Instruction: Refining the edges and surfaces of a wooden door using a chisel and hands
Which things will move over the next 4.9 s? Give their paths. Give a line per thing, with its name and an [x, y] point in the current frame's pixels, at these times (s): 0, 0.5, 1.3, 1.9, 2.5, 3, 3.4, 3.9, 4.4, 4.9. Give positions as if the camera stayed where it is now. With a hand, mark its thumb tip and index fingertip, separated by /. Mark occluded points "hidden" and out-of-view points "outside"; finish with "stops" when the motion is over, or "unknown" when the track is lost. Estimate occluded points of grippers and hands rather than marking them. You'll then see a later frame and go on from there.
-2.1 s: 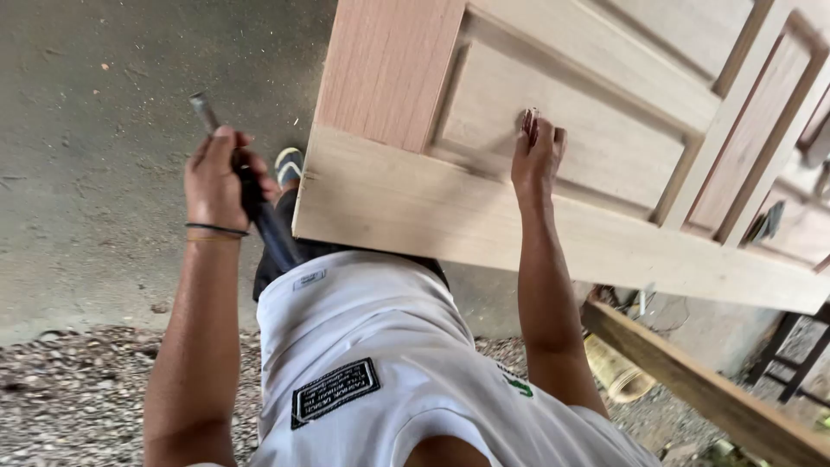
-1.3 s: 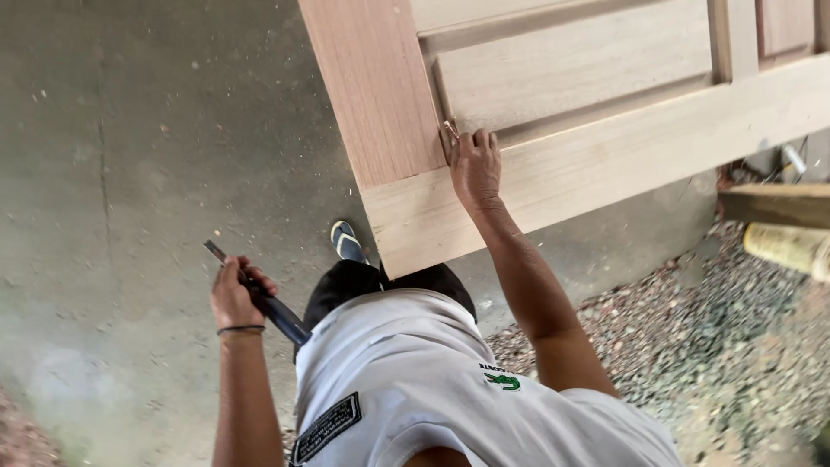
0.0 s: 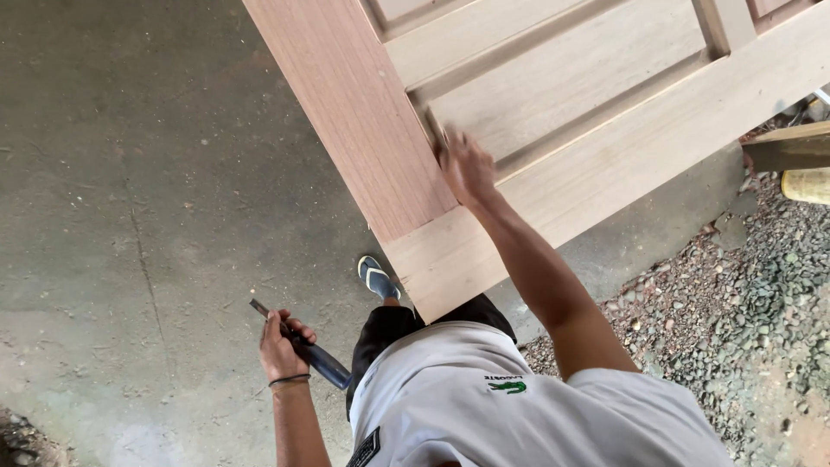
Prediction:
chisel with dark blue handle: [301, 345] [300, 343] [300, 341] [306, 338] [307, 343] [309, 344] [305, 348] [309, 337] stops
small folded reddish sandpaper: [436, 131] [435, 127] [435, 123] [432, 122] [431, 118] [432, 126] [452, 157] [456, 164] [451, 153] [444, 113]
left hand: [272, 312]/[288, 314] [272, 313]/[287, 313] [271, 313]/[287, 313] [276, 309]/[292, 310] [277, 315]/[293, 315] [282, 316]/[297, 316] [275, 320]/[290, 320] [284, 309]/[296, 309] stops
right hand: [441, 145]/[445, 126] [440, 139]/[443, 114] [436, 137]/[441, 116] [432, 133]/[435, 108] [432, 126]/[432, 111] [436, 135]/[436, 116] [451, 165]/[451, 143] [454, 175]/[465, 171] [445, 161]/[453, 146] [430, 119]/[442, 116]

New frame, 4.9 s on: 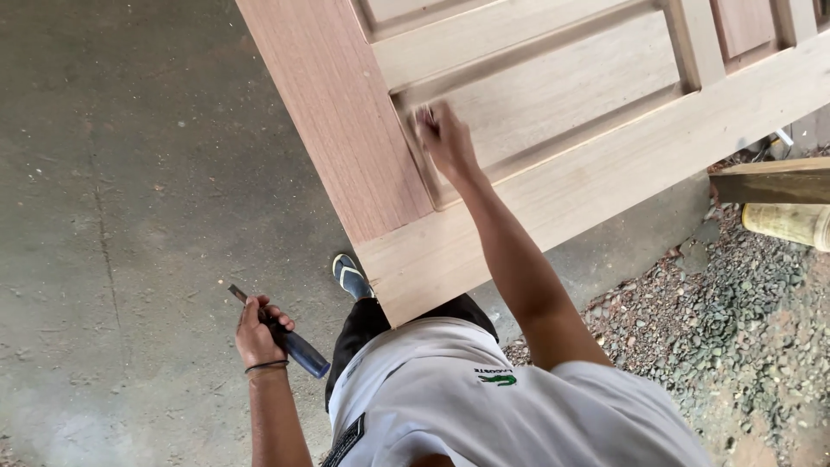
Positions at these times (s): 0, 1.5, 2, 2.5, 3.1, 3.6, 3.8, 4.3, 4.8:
chisel with dark blue handle: [279, 331] [272, 328] [277, 326] [282, 325] [285, 328] [288, 333] [293, 336] [294, 336] [316, 331]
small folded reddish sandpaper: [428, 118] [424, 170] [423, 166] [411, 129] [405, 121] [412, 129] [403, 111] [411, 130] [440, 200]
left hand: [253, 299]/[266, 300] [248, 296]/[263, 299] [253, 293]/[267, 294] [259, 291]/[272, 294] [260, 295]/[274, 296] [262, 300]/[276, 302] [266, 302]/[283, 305] [268, 303]/[285, 306] [288, 301]/[302, 302]
right hand: [413, 123]/[426, 121] [428, 173]/[424, 170] [426, 169]/[420, 167] [413, 137]/[408, 136] [408, 121]/[405, 120] [415, 133]/[413, 133] [408, 122]/[400, 117] [419, 133]/[408, 124] [438, 199]/[438, 199]

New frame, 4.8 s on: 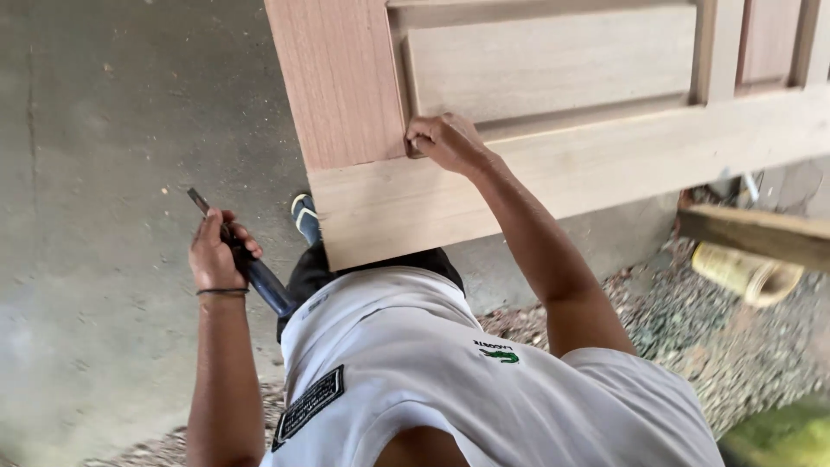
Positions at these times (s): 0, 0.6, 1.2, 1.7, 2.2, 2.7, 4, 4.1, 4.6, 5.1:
chisel with dark blue handle: [241, 253] [354, 249] [359, 249] [359, 249] [357, 249] [360, 239] [526, 234] [520, 238] [430, 250] [361, 237]
small folded reddish sandpaper: [412, 144] [445, 141] [418, 150] [432, 143] [443, 139] [416, 142] [680, 94] [675, 94] [471, 129] [453, 132]
left hand: [215, 212]/[232, 217] [321, 226]/[338, 223] [327, 231]/[341, 232] [326, 231]/[342, 231] [324, 233]/[341, 232] [333, 220]/[347, 218] [497, 229]/[510, 217] [486, 233]/[507, 222] [394, 239]/[410, 229] [320, 220]/[343, 213]
right hand: [411, 142]/[410, 142] [452, 141]/[444, 141] [429, 145]/[418, 151] [439, 139]/[430, 147] [447, 135]/[448, 147] [419, 139]/[417, 139] [693, 84]/[681, 88] [682, 88]/[675, 95] [478, 126]/[472, 133] [458, 129]/[447, 137]

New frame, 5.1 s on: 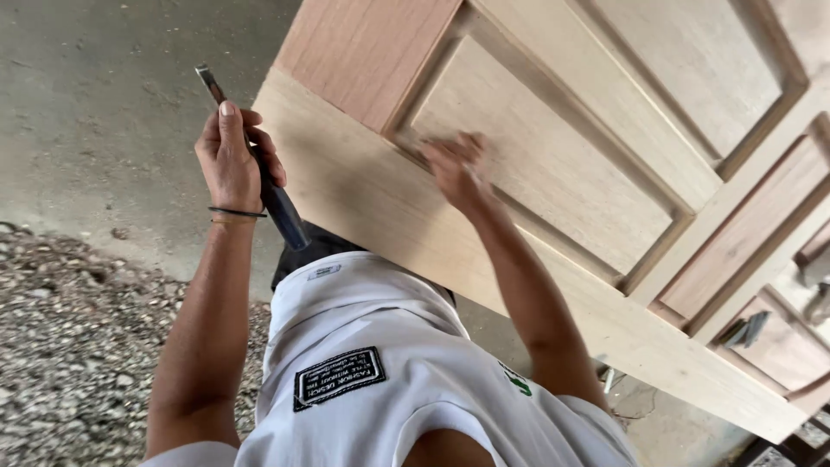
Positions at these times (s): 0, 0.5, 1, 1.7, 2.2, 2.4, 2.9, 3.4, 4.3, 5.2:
chisel with dark blue handle: [254, 158] [273, 157] [296, 123] [292, 120] [294, 117] [295, 116] [300, 116] [301, 118] [307, 117] [489, 191]
small folded reddish sandpaper: [424, 147] [433, 126] [422, 97] [459, 110] [443, 71] [465, 84] [487, 86] [497, 87] [518, 83] [546, 161]
left hand: [223, 104]/[255, 121] [247, 107]/[270, 126] [274, 75]/[287, 80] [275, 71]/[290, 81] [275, 71]/[292, 79] [277, 67]/[293, 77] [278, 69]/[294, 68] [281, 68]/[295, 65] [293, 66]/[303, 67] [541, 163]/[525, 165]
right hand: [430, 149]/[416, 146] [440, 127]/[430, 127] [423, 100]/[416, 95] [467, 111]/[459, 108] [445, 71]/[445, 72] [469, 84]/[465, 82] [490, 83]/[489, 81] [501, 86]/[498, 81] [519, 81]/[520, 74] [546, 167]/[552, 161]

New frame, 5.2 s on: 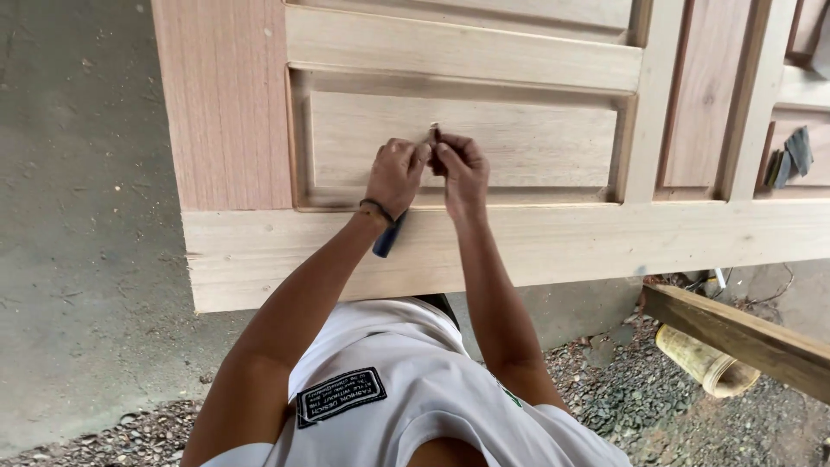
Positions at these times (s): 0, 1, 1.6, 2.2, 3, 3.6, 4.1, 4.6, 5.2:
chisel with dark blue handle: [402, 197] [413, 193] [471, 153] [450, 155] [472, 150] [459, 161] [538, 193] [576, 212] [630, 198]
small folded reddish sandpaper: [434, 143] [407, 114] [442, 146] [424, 157] [438, 156] [433, 151] [376, 129] [490, 112] [390, 94]
left hand: [427, 149]/[420, 157] [415, 96]/[422, 97] [448, 123]/[455, 123] [436, 146]/[432, 138] [446, 146]/[444, 157] [447, 155]/[445, 139] [381, 145]/[380, 119] [470, 128]/[497, 105] [386, 112]/[396, 93]
right hand: [439, 146]/[442, 139] [401, 194]/[424, 202] [450, 145]/[451, 146] [430, 151]/[435, 157] [456, 148]/[456, 147] [447, 155]/[445, 156] [533, 178]/[531, 179] [574, 196]/[569, 196] [633, 188]/[630, 180]

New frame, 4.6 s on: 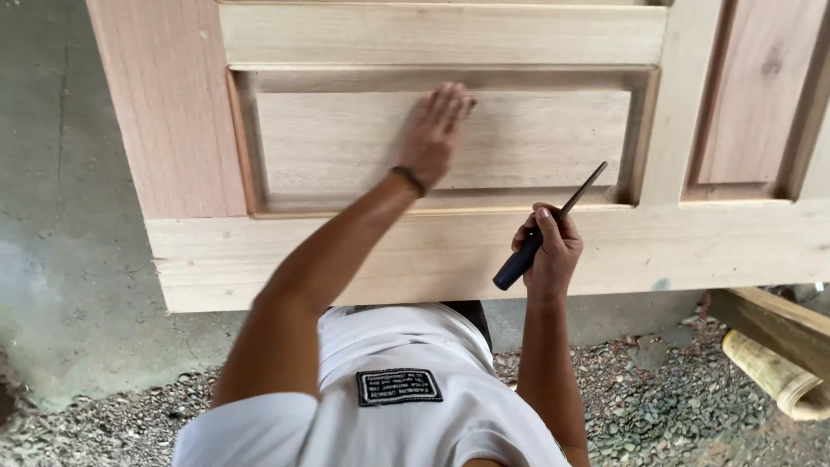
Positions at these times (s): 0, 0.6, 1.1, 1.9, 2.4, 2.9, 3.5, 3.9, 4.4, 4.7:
chisel with dark blue handle: [550, 227] [627, 212] [716, 159] [707, 175] stops
small folded reddish sandpaper: [460, 105] [341, 92] [463, 88] [476, 97] [564, 108] [550, 109] [537, 117] [534, 139] [604, 152] [547, 165]
left hand: [440, 124]/[467, 98] [339, 112]/[348, 89] [462, 102]/[477, 90] [471, 115]/[483, 86] [545, 121]/[574, 100] [540, 125]/[561, 100] [528, 143]/[548, 123] [527, 158]/[550, 142] [593, 169]/[619, 158] [537, 184]/[561, 173]
right hand: [541, 210]/[534, 210] [626, 198]/[623, 189] [724, 155]/[739, 139] [651, 200]/[681, 181] [652, 201]/[683, 183] [656, 201]/[686, 181] [634, 232]/[672, 215] [620, 235]/[661, 228] stops

